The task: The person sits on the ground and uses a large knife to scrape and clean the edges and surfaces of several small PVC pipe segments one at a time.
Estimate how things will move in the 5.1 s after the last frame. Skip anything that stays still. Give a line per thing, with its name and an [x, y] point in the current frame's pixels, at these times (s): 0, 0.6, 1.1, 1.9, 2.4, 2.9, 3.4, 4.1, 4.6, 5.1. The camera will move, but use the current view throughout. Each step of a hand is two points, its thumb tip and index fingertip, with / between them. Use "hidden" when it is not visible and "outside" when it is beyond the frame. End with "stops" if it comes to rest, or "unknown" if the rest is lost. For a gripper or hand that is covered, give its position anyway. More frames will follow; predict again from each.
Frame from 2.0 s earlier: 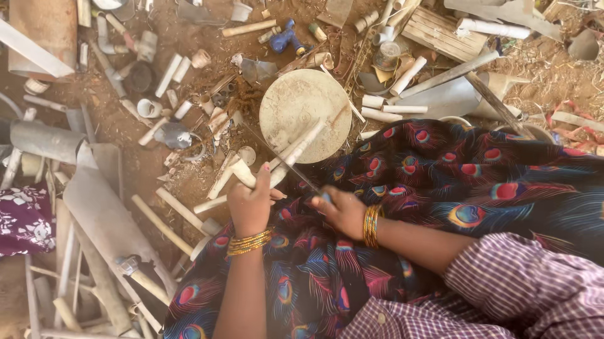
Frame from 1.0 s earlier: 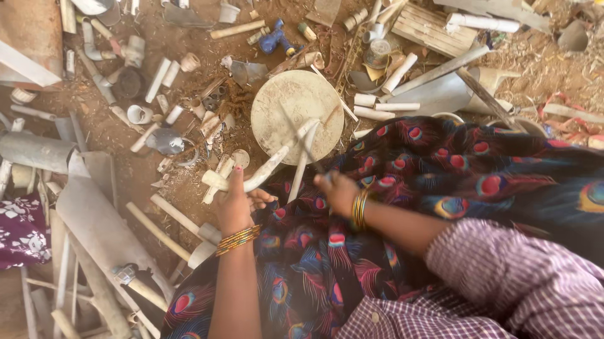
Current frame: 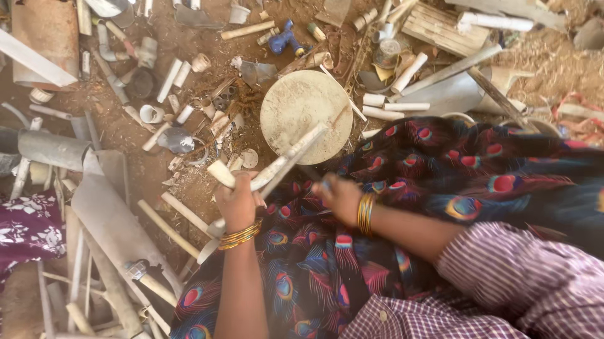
large knife with blue-green handle: [307, 170] [319, 155] [299, 169] [318, 152] [312, 148] [290, 177] [304, 172] [292, 174] [304, 172] [308, 150]
long bent white PVC pipe: [288, 156] [295, 161] [294, 162] [285, 159] [291, 154] [293, 150] [298, 149] [291, 150] [289, 151] [280, 160]
left hand: [247, 175]/[259, 176] [252, 174]/[253, 177] [246, 174]/[246, 179] [238, 175]/[244, 181] [263, 176]/[254, 164] [259, 175]/[247, 162] [266, 176]/[255, 163] [256, 176]/[246, 163] [249, 174]/[237, 163] [245, 163]/[242, 166]
right hand: [319, 186]/[329, 187] [325, 181]/[325, 173] [320, 186]/[327, 186] [317, 178]/[329, 182] [316, 176]/[327, 179] [308, 190]/[314, 191] [316, 184]/[321, 183] [308, 191]/[315, 188] [305, 189]/[315, 192] [317, 173]/[321, 186]

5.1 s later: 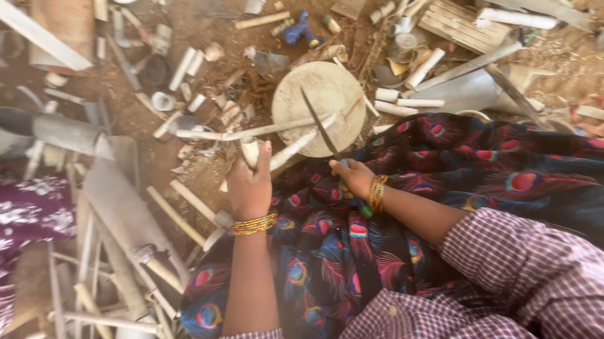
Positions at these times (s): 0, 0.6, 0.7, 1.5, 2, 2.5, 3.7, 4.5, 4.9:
large knife with blue-green handle: [326, 137] [311, 157] [310, 166] [314, 164] [319, 144] [296, 155] [305, 155] [320, 159] [334, 157]
long bent white PVC pipe: [300, 143] [310, 133] [311, 134] [313, 131] [308, 133] [318, 151] [318, 141] [323, 140] [326, 141]
left hand: [265, 143]/[262, 146] [271, 148]/[270, 154] [271, 148]/[270, 155] [269, 145]/[272, 145] [263, 146]/[268, 148] [274, 152]/[260, 143] [268, 152]/[253, 139] [272, 155]/[274, 140] [277, 150]/[279, 142]
right hand: [332, 162]/[335, 175] [319, 196]/[323, 200] [319, 195]/[321, 196] [319, 189]/[326, 191] [321, 178]/[329, 184] [313, 187]/[320, 184] [319, 196]/[326, 200] [322, 180]/[331, 177] [332, 176]/[341, 175]

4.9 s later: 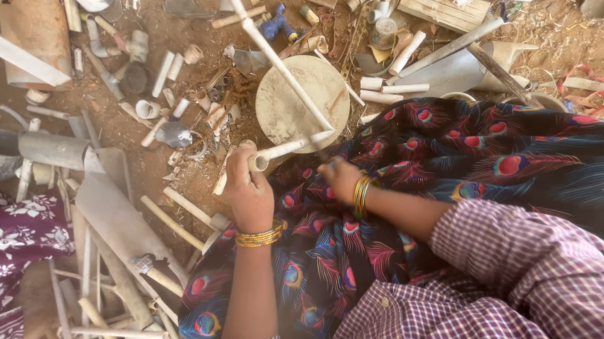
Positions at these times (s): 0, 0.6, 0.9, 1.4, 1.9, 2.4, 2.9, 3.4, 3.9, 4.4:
large knife with blue-green handle: [319, 154] [309, 149] [311, 152] [299, 149] [304, 130] [324, 149] [313, 157] [291, 158] [321, 151] [317, 132]
long bent white PVC pipe: [302, 142] [301, 143] [300, 143] [301, 142] [300, 139] [284, 132] [282, 128] [282, 129] [284, 127] [289, 129]
left hand: [254, 158]/[254, 150] [252, 155]/[252, 143] [255, 158]/[241, 144] [252, 155]/[236, 145] [278, 161]/[270, 150] [244, 149]/[240, 151] [235, 145]/[232, 146] [233, 146]/[230, 147] [234, 147]/[229, 148] [243, 147]/[237, 142]
right hand: [319, 173]/[329, 171] [320, 187]/[328, 180] [320, 182]/[326, 169] [318, 187]/[324, 176] [314, 171]/[320, 161] [320, 167]/[332, 158] [315, 174]/[323, 164] [306, 189]/[314, 177] [319, 167]/[332, 164] [313, 163]/[326, 162]

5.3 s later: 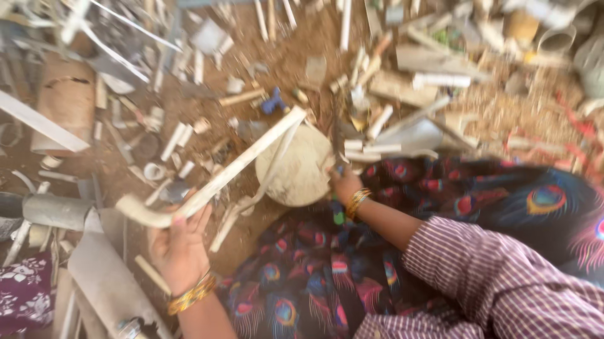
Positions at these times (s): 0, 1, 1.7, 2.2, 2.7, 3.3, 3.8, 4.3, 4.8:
large knife with blue-green handle: [337, 151] [304, 165] [286, 233] [274, 225] [290, 238] [287, 222] [282, 213] [272, 229] [286, 221]
long bent white PVC pipe: [247, 156] [327, 203] [277, 206] [295, 206] [294, 195] [295, 197] [303, 199] [296, 195] [289, 189]
left hand: [179, 218]/[175, 208] [294, 270]/[245, 230] [269, 238]/[256, 226] [276, 230]/[269, 225] [274, 234]/[269, 220] [276, 235]/[273, 219] [279, 237]/[278, 221] [272, 227]/[265, 231] [268, 221]/[255, 217]
right hand: [326, 170]/[335, 169] [325, 215]/[324, 193] [320, 256]/[319, 234] [317, 257]/[315, 235] [313, 257]/[311, 238] [314, 249]/[315, 241] [311, 243]/[312, 238] [305, 252]/[304, 240] [307, 246]/[308, 237]

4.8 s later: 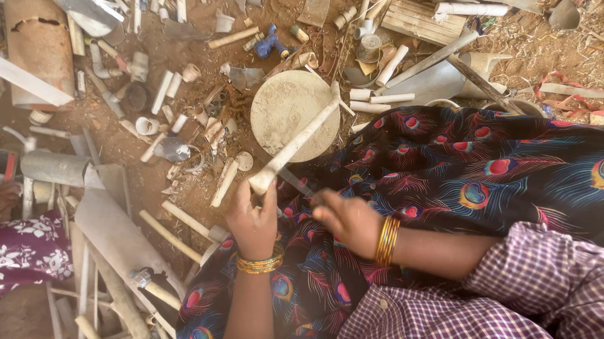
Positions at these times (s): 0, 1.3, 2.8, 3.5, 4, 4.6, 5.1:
large knife with blue-green handle: [291, 179] [281, 181] [304, 169] [307, 141] [286, 182] [298, 143] [287, 181]
long bent white PVC pipe: [293, 145] [273, 144] [243, 160] [249, 164] [254, 169] [259, 174] [264, 179]
left hand: [271, 180]/[257, 176] [242, 183]/[236, 179] [209, 189]/[205, 193] [216, 193]/[210, 192] [217, 193]/[214, 197] [241, 194]/[230, 201] [253, 198]/[240, 208]
right hand: [315, 206]/[315, 195] [307, 204]/[310, 192] [313, 193]/[317, 185] [317, 181]/[328, 184] [309, 202]/[313, 191] [314, 184]/[326, 183] [304, 199]/[310, 191]

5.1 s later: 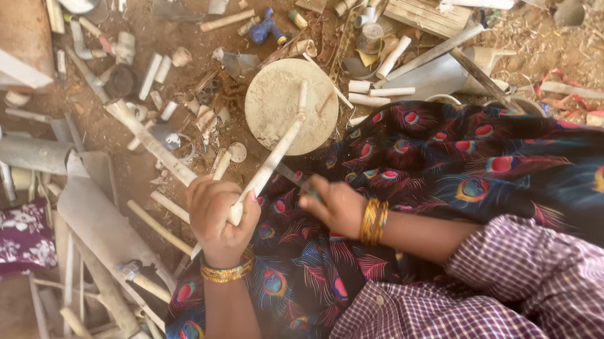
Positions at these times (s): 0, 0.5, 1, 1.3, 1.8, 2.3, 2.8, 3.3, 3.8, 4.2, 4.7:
large knife with blue-green handle: [286, 172] [300, 159] [291, 165] [291, 155] [271, 174] [301, 160] [270, 176] [281, 155] [310, 114] [314, 122] [275, 169]
long bent white PVC pipe: [265, 170] [269, 177] [273, 171] [274, 172] [273, 171] [272, 173] [268, 170] [248, 171] [246, 165] [246, 164] [245, 157]
left hand: [252, 191]/[239, 200] [259, 197]/[249, 207] [261, 198]/[251, 207] [262, 199]/[253, 208] [259, 199]/[250, 207] [258, 199]/[248, 208] [235, 194]/[232, 205] [192, 196]/[197, 204] [189, 193]/[193, 201] [186, 190]/[191, 201] [181, 184]/[186, 192]
right hand: [304, 191]/[310, 183] [307, 184]/[311, 175] [306, 192]/[312, 183] [309, 187]/[315, 183] [314, 199]/[317, 203] [312, 184]/[323, 177] [315, 196]/[318, 203] [311, 179]/[310, 180] [317, 154]/[329, 149] [320, 164]/[332, 160] [307, 196]/[313, 181]

